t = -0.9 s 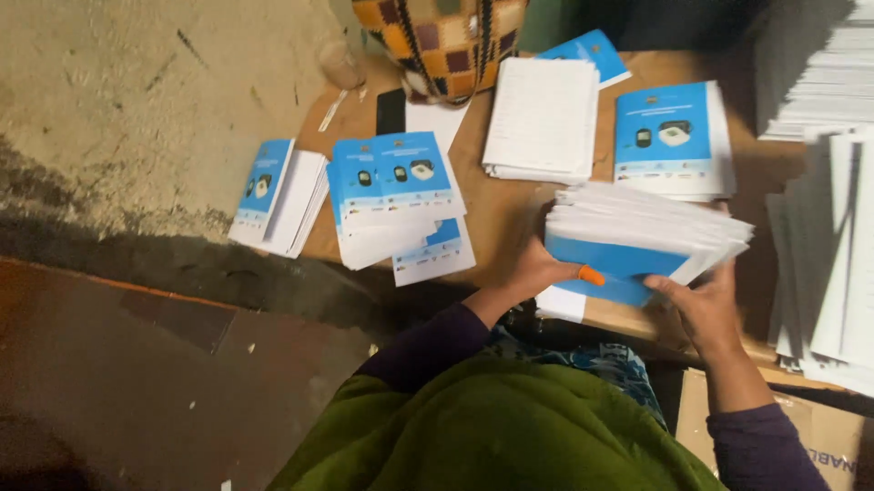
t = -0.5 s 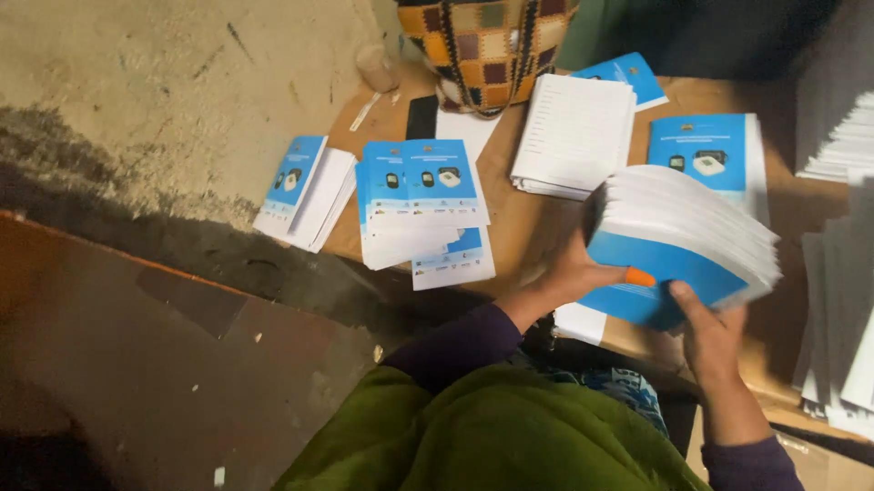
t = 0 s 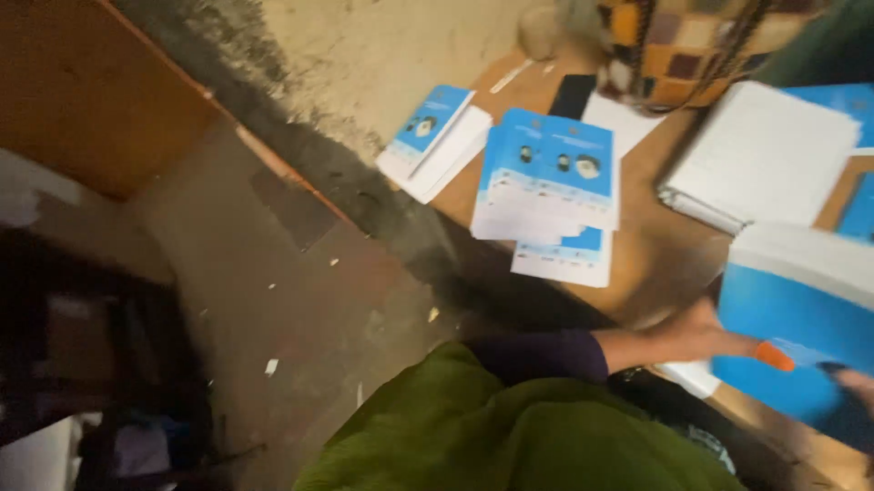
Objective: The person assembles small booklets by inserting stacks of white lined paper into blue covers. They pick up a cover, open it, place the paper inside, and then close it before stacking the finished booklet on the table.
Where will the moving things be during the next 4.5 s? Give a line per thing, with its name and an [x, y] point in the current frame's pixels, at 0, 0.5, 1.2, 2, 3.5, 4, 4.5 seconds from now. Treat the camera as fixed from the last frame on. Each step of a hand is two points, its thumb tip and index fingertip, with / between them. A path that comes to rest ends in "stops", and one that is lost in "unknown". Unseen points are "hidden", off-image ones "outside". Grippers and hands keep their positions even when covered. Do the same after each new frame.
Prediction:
stack of blue-covered booklets: [800, 321] [752, 336] [844, 341] [870, 360] [534, 287] [429, 187] [412, 103]
left hand: [781, 354]/[757, 288] [701, 341]/[699, 304] [778, 343]/[765, 275] [773, 351]/[765, 288] [475, 228]/[511, 228] [383, 211]/[383, 197] [384, 127]/[385, 127]

